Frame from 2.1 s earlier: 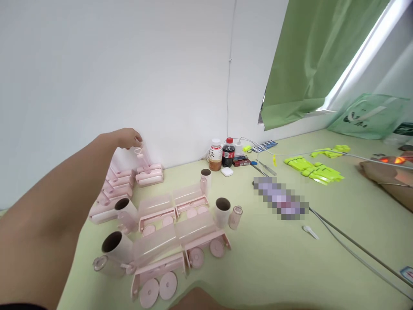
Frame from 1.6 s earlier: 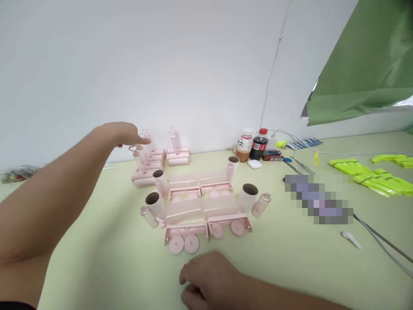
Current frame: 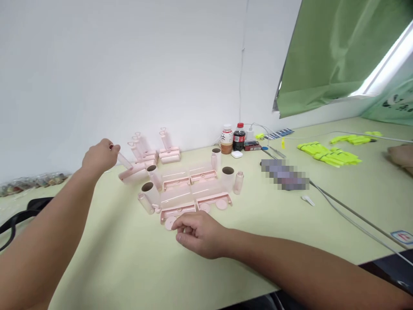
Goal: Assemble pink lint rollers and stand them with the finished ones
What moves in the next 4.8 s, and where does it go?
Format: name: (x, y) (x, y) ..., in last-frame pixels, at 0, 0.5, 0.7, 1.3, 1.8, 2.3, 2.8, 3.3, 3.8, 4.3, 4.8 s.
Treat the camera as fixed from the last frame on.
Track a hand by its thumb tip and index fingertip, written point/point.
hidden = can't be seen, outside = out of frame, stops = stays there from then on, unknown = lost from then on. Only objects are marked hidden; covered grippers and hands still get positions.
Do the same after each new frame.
white adhesive paper roll: (228, 178) (228, 178) (228, 178) (228, 178) (232, 178) (219, 177) (186, 211) (185, 211) (186, 210) stops
pink round end cap: (205, 208) (205, 208) (205, 208) (205, 208) (205, 208) (205, 208) hidden hidden hidden (207, 224) (208, 223)
left hand: (132, 146)/(127, 148) (147, 146)/(138, 147) (144, 142)/(128, 136) (202, 212)/(207, 210) (212, 222)/(215, 211) (214, 215)/(207, 191) (206, 217)/(200, 198) stops
right hand: (192, 237)/(185, 233) (189, 244)/(184, 241) (190, 245)/(185, 242) (218, 182)/(215, 185) (238, 174)/(237, 161) (241, 162)/(236, 158) (211, 219)/(212, 216) (221, 215)/(219, 214) (217, 219)/(222, 220) (219, 226)/(215, 217) (222, 225)/(221, 221)

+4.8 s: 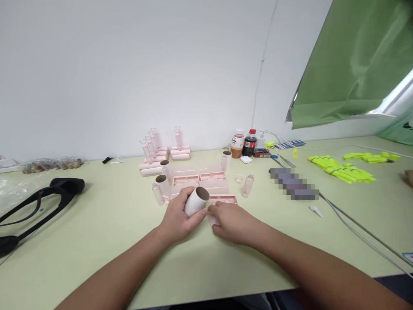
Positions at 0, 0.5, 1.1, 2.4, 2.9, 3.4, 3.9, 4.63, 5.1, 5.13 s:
white adhesive paper roll: (197, 201) (193, 198) (201, 205) (198, 200) (191, 207) (203, 214) (191, 202) (188, 199) stops
pink round end cap: (212, 220) (211, 208) (209, 192) (204, 188) (189, 189) hidden hidden hidden hidden hidden
left hand: (215, 208)/(210, 192) (213, 204)/(208, 190) (218, 213)/(218, 195) (217, 207)/(213, 189) (210, 201)/(202, 186) (200, 193)/(189, 207) (185, 185)/(195, 190) (182, 182)/(190, 188) stops
right hand: (227, 222)/(225, 219) (229, 218)/(225, 219) (226, 195)/(218, 190) (227, 204)/(236, 168) (238, 196)/(238, 204) (229, 218)/(230, 213) (222, 226)/(223, 220) (227, 221)/(227, 223) (283, 158)/(282, 163) (281, 159)/(281, 164)

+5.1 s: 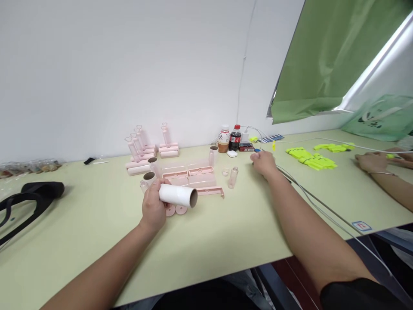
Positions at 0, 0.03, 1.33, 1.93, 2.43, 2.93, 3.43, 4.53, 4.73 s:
white adhesive paper roll: (177, 195) (177, 196) (190, 185) (193, 186) (196, 186) (197, 188) (195, 189) (187, 191) (188, 192)
pink round end cap: hidden hidden (205, 178) (206, 175) (208, 174) (205, 175) (200, 176) (182, 175) (184, 175)
pink roller frame: (210, 191) (210, 191) (210, 191) (210, 191) (210, 191) (210, 191) (210, 191) (222, 225) (219, 227)
left hand: (172, 179)/(180, 185) (171, 179)/(180, 185) (195, 184)/(188, 188) (201, 191)/(191, 191) (206, 197)/(196, 193) (208, 199)/(197, 194) (208, 200)/(197, 184) (206, 194)/(192, 176) (207, 195)/(193, 176)
right hand: (267, 152)/(266, 157) (265, 153)/(265, 158) (219, 176)/(213, 168) (221, 174)/(214, 169) (225, 177)/(222, 172) (223, 179)/(218, 172) (221, 190)/(215, 166) (220, 203)/(220, 205) (218, 205)/(221, 205)

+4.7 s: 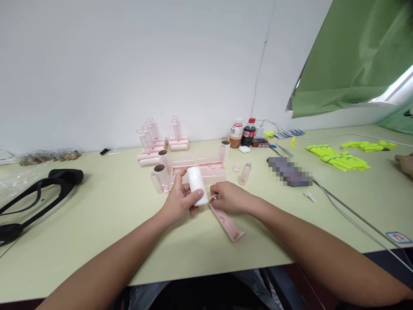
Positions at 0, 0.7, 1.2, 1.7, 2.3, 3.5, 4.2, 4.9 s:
white adhesive paper roll: (197, 185) (196, 189) (203, 196) (203, 196) (202, 197) (201, 191) stops
pink round end cap: (193, 168) (198, 171) (206, 175) (206, 175) (214, 188) (213, 188) (211, 184) (214, 188)
pink roller frame: (226, 221) (214, 205) (217, 209) (217, 207) (214, 200) (214, 183) (213, 182) (217, 186)
left hand: (216, 189)/(202, 170) (213, 190)/(208, 172) (217, 195)/(216, 175) (218, 198)/(215, 173) (210, 211)/(223, 180) (221, 201)/(207, 190) stops
right hand: (226, 200)/(229, 200) (222, 180)/(234, 181) (224, 172)/(229, 182) (226, 169)/(230, 181) (223, 183)/(222, 183) (225, 186)/(224, 182) (225, 186)/(221, 178) (217, 198)/(214, 182)

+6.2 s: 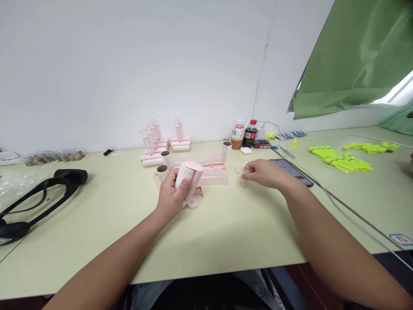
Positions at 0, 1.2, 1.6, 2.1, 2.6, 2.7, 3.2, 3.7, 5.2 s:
white adhesive paper roll: (184, 180) (190, 186) (190, 186) (192, 185) (194, 186) (195, 186) (197, 188) (185, 182) (182, 182)
pink roller frame: (194, 183) (199, 188) (199, 188) (201, 189) (202, 192) (203, 192) (204, 196) (195, 184) (192, 183)
clear pink roller handle: (245, 176) (215, 191) (215, 191) (216, 193) (215, 196) (215, 196) (217, 198) (214, 183) (214, 180)
small pink handle loop cap: hidden (246, 178) (246, 178) (246, 178) (246, 178) (246, 178) (246, 178) (246, 178) (233, 179)
left hand: (203, 176)/(199, 177) (209, 179)/(206, 178) (210, 179)/(207, 177) (213, 186)/(208, 177) (216, 188)/(210, 183) (217, 189)/(211, 184) (219, 192)/(214, 185) (210, 179)/(203, 174) (206, 177)/(201, 172)
right hand: (254, 175)/(264, 178) (223, 197)/(222, 194) (224, 193)/(215, 191) (224, 193)/(218, 198) (224, 196)/(218, 201) (224, 196)/(220, 203) (223, 197)/(225, 207) (253, 164)/(253, 167) (239, 171)/(229, 169)

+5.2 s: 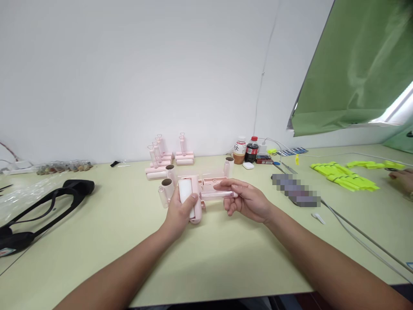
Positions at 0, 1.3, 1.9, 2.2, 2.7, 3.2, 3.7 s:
white adhesive paper roll: (187, 195) (197, 193) (232, 163) (237, 161) (225, 171) (224, 175) (228, 188)
pink roller frame: (196, 197) (207, 194) (243, 164) (248, 162) (234, 171) (233, 174) (235, 186)
clear pink roller handle: (217, 195) (227, 188) (261, 164) (267, 162) (254, 170) (252, 172) (254, 179)
small pink handle loop cap: (236, 194) (247, 184) (291, 165) (303, 163) (274, 171) (271, 172) (271, 174)
translucent pink roller cover: hidden hidden (227, 190) (220, 176) (213, 174) (217, 175) (226, 187)
left hand: (210, 191)/(204, 186) (218, 186)/(214, 185) (235, 197)/(237, 189) (234, 171)/(227, 166) (227, 168)/(220, 164) (229, 169)/(222, 163) (240, 187)/(237, 161)
right hand: (242, 186)/(233, 184) (255, 175)/(246, 177) (295, 155)/(287, 161) (306, 154)/(295, 159) (284, 162)/(278, 167) (280, 163)/(272, 168) (258, 172)/(258, 176)

